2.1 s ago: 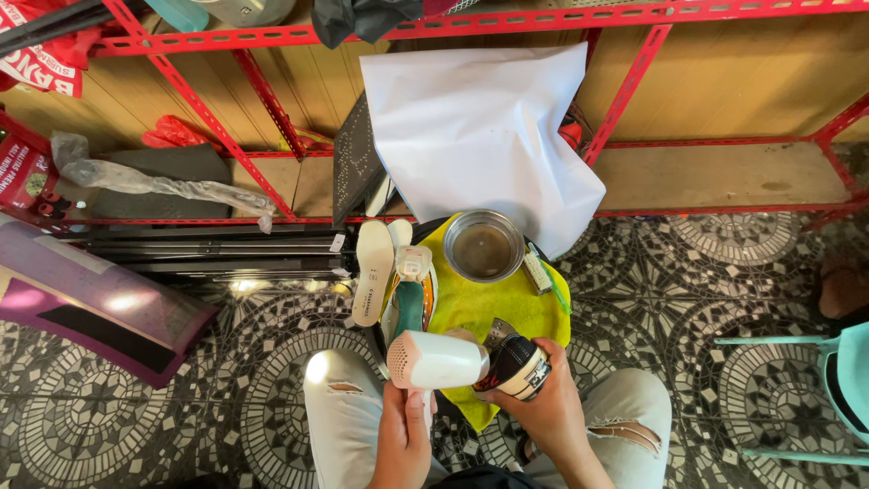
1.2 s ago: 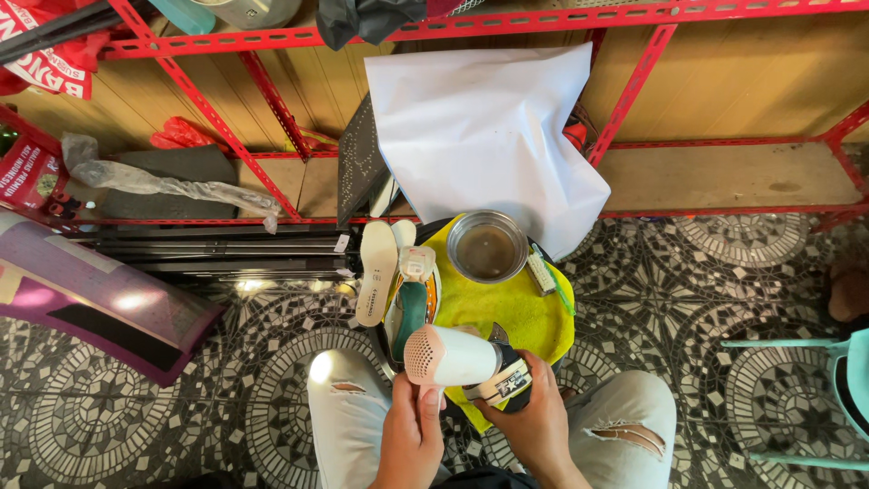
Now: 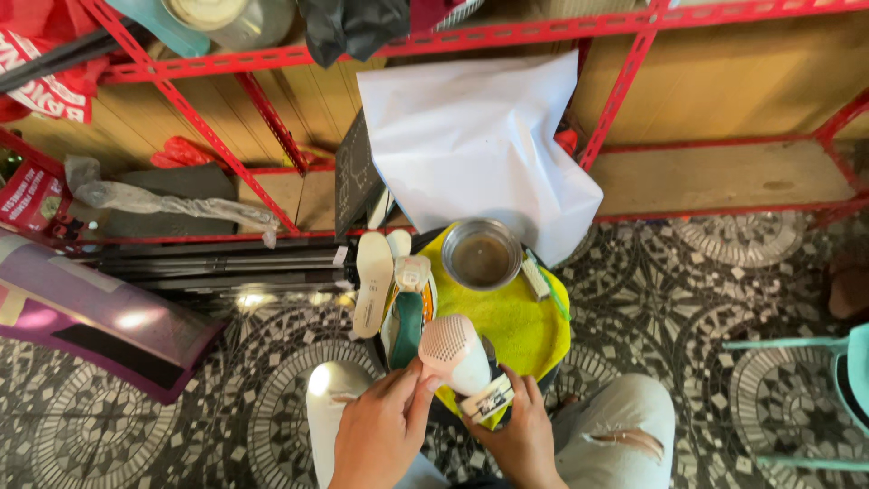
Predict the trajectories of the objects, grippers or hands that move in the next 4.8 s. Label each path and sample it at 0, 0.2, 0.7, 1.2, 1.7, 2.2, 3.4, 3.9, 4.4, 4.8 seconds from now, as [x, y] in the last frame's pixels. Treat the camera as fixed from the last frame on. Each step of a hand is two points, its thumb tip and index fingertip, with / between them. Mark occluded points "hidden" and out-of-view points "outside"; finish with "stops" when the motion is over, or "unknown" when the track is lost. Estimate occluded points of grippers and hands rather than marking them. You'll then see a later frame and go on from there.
black sneaker with flame pattern: [490, 384] [485, 394] [485, 394] [487, 380] [497, 375] [509, 370] [523, 369] [528, 365] [528, 370] [520, 384]
left hand: [430, 384]/[430, 370] [436, 382]/[432, 365] [427, 384]/[426, 369] [421, 381]/[423, 363] [424, 383]/[431, 394] [432, 385]/[445, 383] [442, 385]/[460, 385] [443, 385]/[462, 388] [442, 387]/[460, 383] [424, 387]/[444, 385]
right hand: [465, 417]/[502, 369] [460, 426]/[494, 370] [463, 424]/[494, 368] [464, 410]/[499, 364] [474, 407]/[513, 362] [484, 401]/[530, 364] [495, 393]/[530, 378] [501, 393]/[532, 374] [500, 396]/[532, 371] [504, 415]/[537, 369]

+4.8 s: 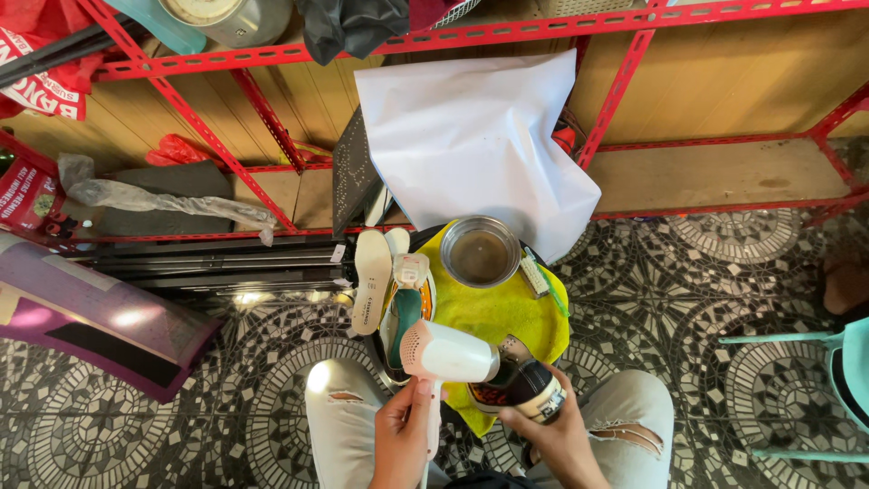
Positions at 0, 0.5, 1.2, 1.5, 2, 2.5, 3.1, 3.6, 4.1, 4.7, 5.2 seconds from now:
white and pink hair dryer: [447, 353] [454, 364] [415, 359] [429, 363] [472, 384] [445, 363] [458, 374] [462, 383] [456, 374] [463, 380] [463, 382]
black sneaker with flame pattern: [520, 382] [524, 408] [540, 377] [553, 366] [562, 364] [567, 366] [565, 369] [565, 370] [564, 370] [571, 373] [574, 378]
left hand: [424, 385]/[444, 384] [430, 394]/[448, 389] [396, 384]/[420, 408] [408, 393]/[428, 403] [449, 414]/[453, 408] [426, 396]/[434, 409] [434, 404]/[443, 419] [440, 415]/[445, 428] [435, 407]/[443, 419] [445, 412]/[452, 423] [447, 415]/[457, 415]
right hand: [504, 413]/[537, 367] [557, 405]/[518, 413] [568, 399]/[513, 397] [575, 391]/[522, 368] [597, 370]/[541, 348] [598, 370]/[552, 345] [585, 373]/[552, 343] [584, 372]/[551, 342] [585, 374]/[555, 344] [592, 380]/[561, 344] [593, 387]/[562, 348]

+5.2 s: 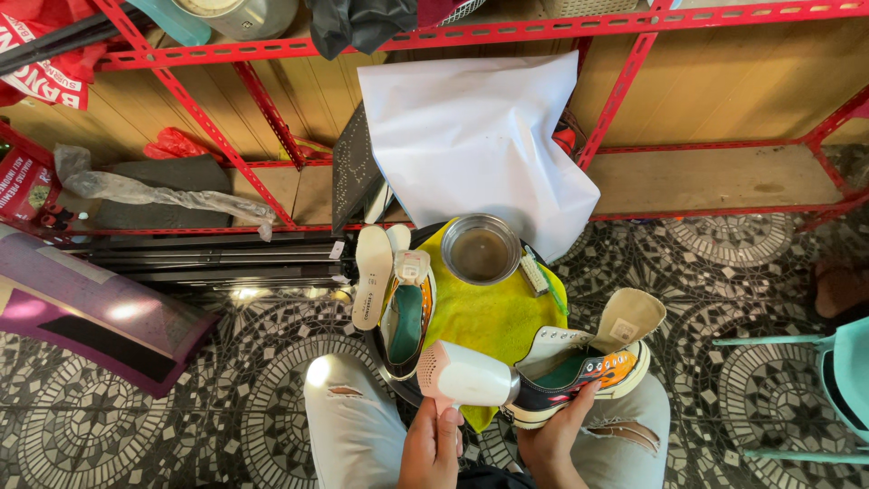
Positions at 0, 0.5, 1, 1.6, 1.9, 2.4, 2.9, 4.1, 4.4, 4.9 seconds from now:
black sneaker with flame pattern: [574, 374] [564, 371] [553, 368] [542, 364] [539, 366] [533, 381] [532, 383] [522, 385] [525, 380] [523, 372]
left hand: [449, 409]/[459, 410] [437, 402]/[450, 403] [444, 404]/[452, 422] [449, 405]/[454, 426] [448, 409]/[454, 423] [453, 407]/[458, 417] [449, 407]/[456, 428] [432, 395]/[437, 404] [435, 395]/[440, 410] [433, 396]/[438, 414]
right hand: [594, 382]/[562, 344] [587, 377]/[555, 343] [570, 367]/[524, 346] [560, 370]/[518, 362] [555, 371]/[516, 370] [534, 397]/[517, 398] [533, 402]/[517, 396] [544, 392]/[499, 398] [563, 370]/[518, 375] [570, 360]/[536, 375]

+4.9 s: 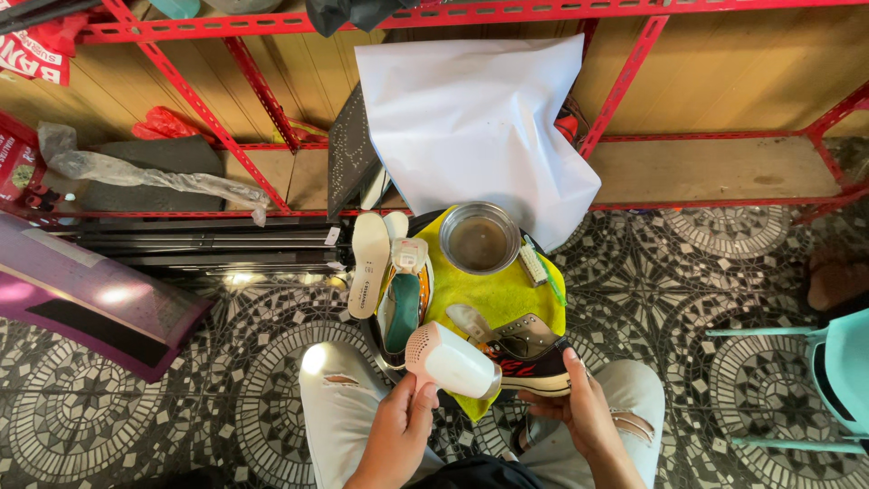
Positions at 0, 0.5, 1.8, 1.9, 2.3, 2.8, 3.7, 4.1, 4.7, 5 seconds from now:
white and pink hair dryer: [449, 360] [449, 359] [442, 352] [442, 352] [479, 367] [468, 355] [462, 354] [465, 360] [462, 357] [479, 367]
black sneaker with flame pattern: [519, 364] [514, 358] [504, 365] [502, 366] [512, 358] [514, 367] [511, 385] [507, 370] stops
left hand: [429, 388]/[433, 405] [428, 388]/[432, 407] [423, 386]/[426, 397] [424, 386]/[428, 394] [460, 404]/[462, 394] [448, 392]/[455, 399] [441, 391]/[451, 394] [442, 397]/[453, 402] [444, 396]/[442, 391] [455, 403]/[455, 405]
right hand: [567, 352]/[532, 367] [532, 353]/[555, 331] [558, 342]/[555, 347] [558, 346]/[544, 359] [563, 349]/[544, 364] [550, 348]/[539, 347] [560, 358]/[529, 376] [552, 369]/[528, 367] stops

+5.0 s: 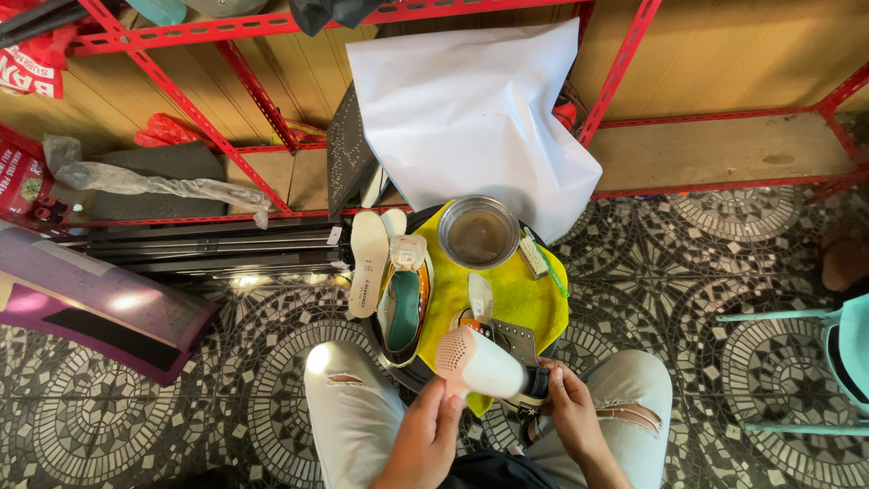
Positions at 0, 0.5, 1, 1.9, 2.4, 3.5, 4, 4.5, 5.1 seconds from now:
white and pink hair dryer: [479, 363] [476, 364] [475, 368] [448, 345] [480, 369] [431, 327] [476, 364] [427, 332] [477, 368]
left hand: [456, 399]/[456, 401] [452, 397]/[457, 407] [451, 398]/[457, 412] [434, 379]/[439, 377] [453, 402]/[460, 410] [417, 358]/[422, 356] [453, 399]/[460, 390] [415, 364]/[418, 360] [456, 406]/[460, 400]

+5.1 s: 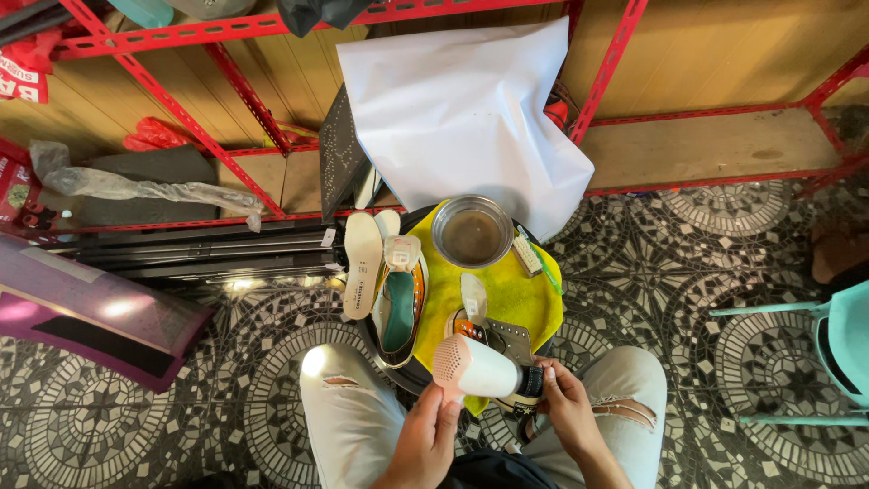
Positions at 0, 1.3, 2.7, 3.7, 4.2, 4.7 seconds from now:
white and pink hair dryer: [474, 367] [422, 332] [421, 319] [421, 319] [422, 319] [435, 335]
left hand: [454, 405]/[457, 398] [412, 360]/[416, 372] [409, 338]/[414, 346] [409, 338]/[415, 344] [409, 338]/[414, 349] [421, 363]/[428, 374]

